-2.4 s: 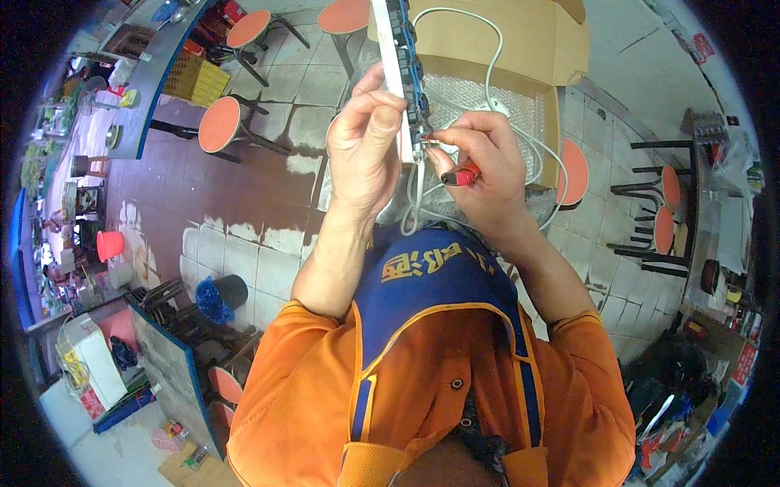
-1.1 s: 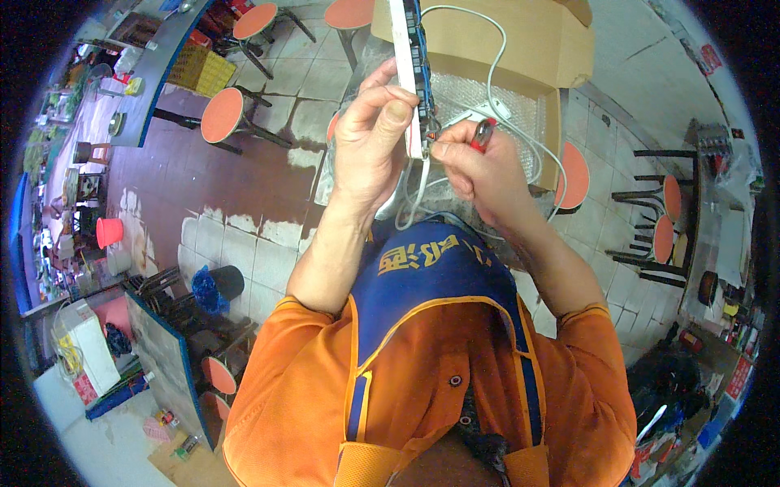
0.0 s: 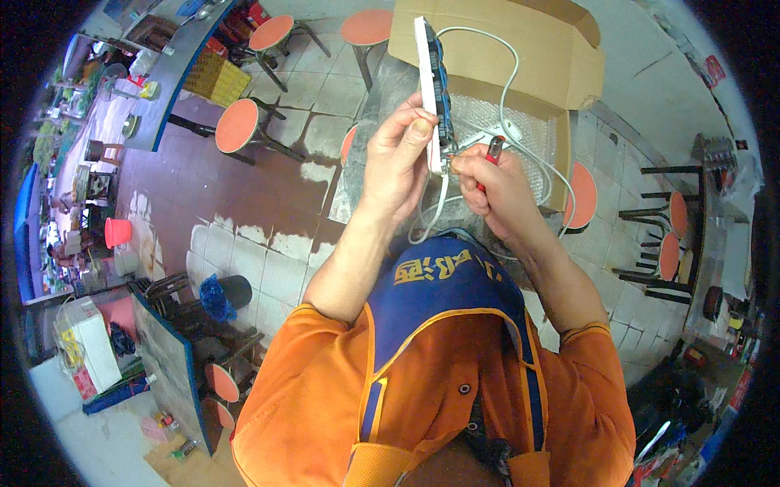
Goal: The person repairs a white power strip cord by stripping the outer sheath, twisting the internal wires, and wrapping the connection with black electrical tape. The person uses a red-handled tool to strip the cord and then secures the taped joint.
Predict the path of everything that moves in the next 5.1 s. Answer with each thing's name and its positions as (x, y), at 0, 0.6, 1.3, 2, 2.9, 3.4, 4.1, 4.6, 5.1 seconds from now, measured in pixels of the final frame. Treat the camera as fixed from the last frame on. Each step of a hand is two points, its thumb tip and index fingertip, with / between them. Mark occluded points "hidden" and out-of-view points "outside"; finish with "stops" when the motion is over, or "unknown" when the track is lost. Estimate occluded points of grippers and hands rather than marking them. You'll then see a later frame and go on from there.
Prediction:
opened white power strip with cord: (435, 91) (430, 128) (453, 102) (484, 106) (498, 101) (503, 103) (507, 103) (508, 103) (520, 99)
small red-handled tool: (491, 158) (490, 227) (473, 216) stops
left hand: (420, 122)/(431, 118) (398, 136)/(409, 141) (442, 131)/(442, 127) (463, 134)/(467, 141) (466, 143)/(465, 141) (475, 154)/(476, 154) (482, 167)/(483, 159) (484, 168)/(488, 158) (482, 176)/(484, 168)
right hand: (458, 157)/(460, 173) (488, 234)/(488, 223) (496, 181)/(495, 166) (499, 141)/(485, 131) (499, 138)/(493, 122) (505, 149)/(506, 130) (506, 170)/(505, 160) (509, 169)/(507, 162) (499, 166)/(504, 177)

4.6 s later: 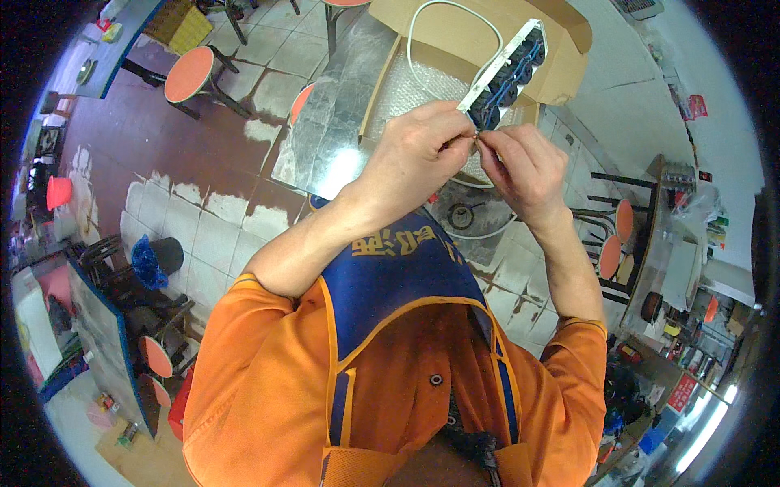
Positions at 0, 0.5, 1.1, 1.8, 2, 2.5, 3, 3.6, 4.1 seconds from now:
opened white power strip with cord: (503, 80) (514, 80) (493, 59) (495, 64) (484, 60) (474, 56) (473, 57) (458, 46) (468, 54)
left hand: (463, 140)/(470, 131) (459, 148)/(464, 140) (450, 128)/(452, 120) (450, 133)/(458, 125) (436, 134)/(445, 123) (438, 123)/(442, 117) (439, 125)/(443, 116) (432, 120)/(434, 109) (439, 125)/(442, 112)
right hand: (487, 147)/(489, 138) (476, 142)/(479, 154) (473, 144)/(474, 122) (465, 130)/(469, 132) (459, 118)/(464, 143) (461, 136)/(465, 121) (456, 124)/(462, 119) (456, 129)/(462, 108) (458, 124)/(463, 115)

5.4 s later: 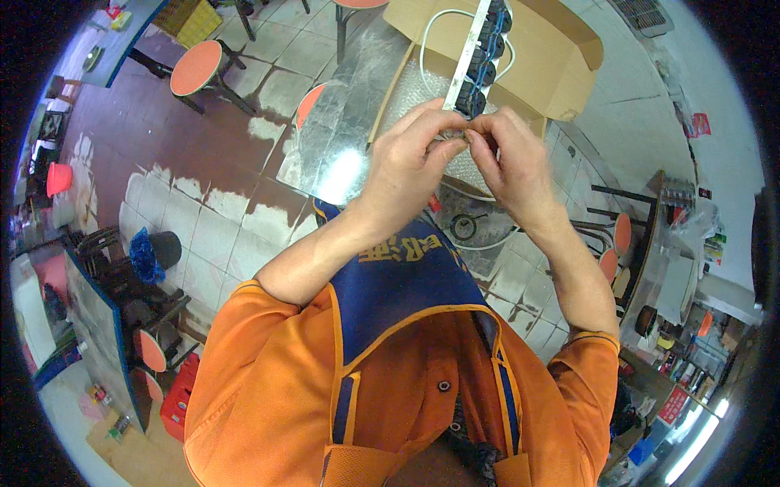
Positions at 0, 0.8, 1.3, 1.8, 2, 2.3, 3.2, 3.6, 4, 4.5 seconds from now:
opened white power strip with cord: (478, 63) (482, 72) (478, 77) (456, 65) (459, 60) (463, 59) (461, 54) (459, 59) (466, 64) (468, 64)
left hand: (459, 144)/(458, 125) (457, 149)/(458, 125) (459, 153)/(458, 129) (438, 135)/(440, 115) (427, 118)/(437, 107) (432, 119)/(446, 109) (429, 124)/(442, 106) (434, 127)/(447, 108) (439, 126)/(453, 110) (444, 128)/(454, 111)
right hand: (470, 134)/(477, 129) (475, 147)/(479, 134) (468, 144)/(476, 135) (457, 124)/(450, 130) (458, 131)/(463, 117) (463, 131)/(467, 115) (457, 144)/(473, 114) (454, 147)/(467, 110) (477, 141)/(481, 110) (469, 138)/(472, 120)

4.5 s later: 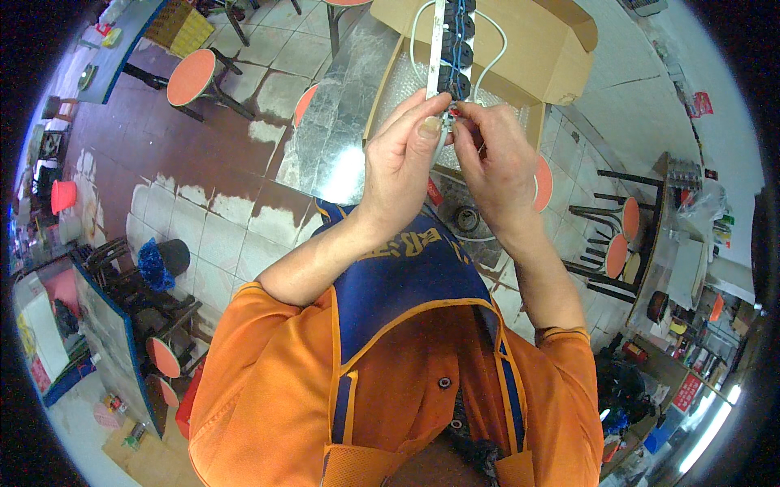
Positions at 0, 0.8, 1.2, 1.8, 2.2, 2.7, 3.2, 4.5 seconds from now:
opened white power strip with cord: (453, 52) (460, 57) (464, 61) (470, 66) (474, 68) (483, 81) (456, 49) (441, 47)
left hand: (432, 120)/(443, 101) (441, 124)/(449, 106) (438, 124)/(450, 109) (437, 126)/(453, 115) (441, 129)/(454, 116) (443, 128)/(458, 110) (428, 126)/(443, 99) (409, 129)/(423, 97)
right hand: (461, 128)/(463, 109) (460, 130)/(464, 114) (461, 133)/(464, 124) (463, 133)/(464, 129) (464, 135)/(468, 128) (469, 137)/(467, 130) (453, 117)/(454, 120) (440, 119)/(449, 108)

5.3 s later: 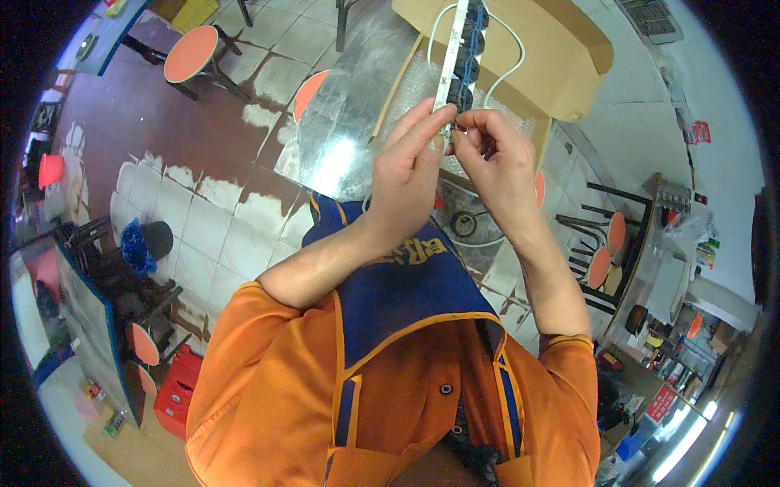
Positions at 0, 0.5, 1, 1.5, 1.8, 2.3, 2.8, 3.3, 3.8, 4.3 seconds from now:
opened white power strip with cord: (462, 62) (439, 67) (428, 75) (435, 67) (443, 64) (464, 73) (462, 73) (467, 78) stops
left hand: (433, 141)/(446, 112) (415, 149)/(424, 115) (413, 153)/(414, 122) (409, 149)/(415, 119) (412, 147)/(419, 119) (423, 147)/(432, 120) (423, 147)/(434, 121) (425, 152)/(438, 126) (430, 149)/(438, 120) (435, 149)/(445, 120)
right hand: (456, 137)/(464, 125) (440, 143)/(441, 127) (432, 153)/(429, 127) (442, 138)/(439, 129) (436, 141)/(440, 136) (457, 140)/(458, 134) (437, 136)/(445, 138) (448, 145)/(460, 143) (457, 146)/(463, 133) (460, 147)/(467, 139)

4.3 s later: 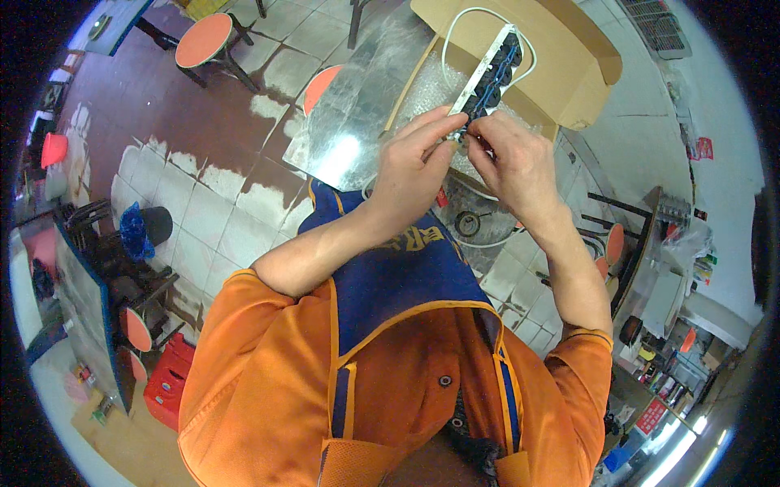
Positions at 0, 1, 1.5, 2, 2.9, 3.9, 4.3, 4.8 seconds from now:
opened white power strip with cord: (487, 79) (453, 76) (452, 67) (469, 80) (476, 70) (445, 59) (443, 56) (451, 61)
left hand: (448, 145)/(459, 117) (416, 142)/(411, 110) (401, 120)/(409, 83) (424, 113)/(422, 92) (425, 104)/(424, 99) (439, 91)/(448, 95) (441, 94)/(447, 92) (450, 109)/(452, 101)
right hand: (472, 145)/(480, 137) (452, 144)/(457, 118) (472, 108)/(453, 100) (480, 97)/(462, 103) (472, 97)/(457, 97) (483, 92)/(469, 84) (478, 116)/(475, 103) (460, 124)/(464, 117)

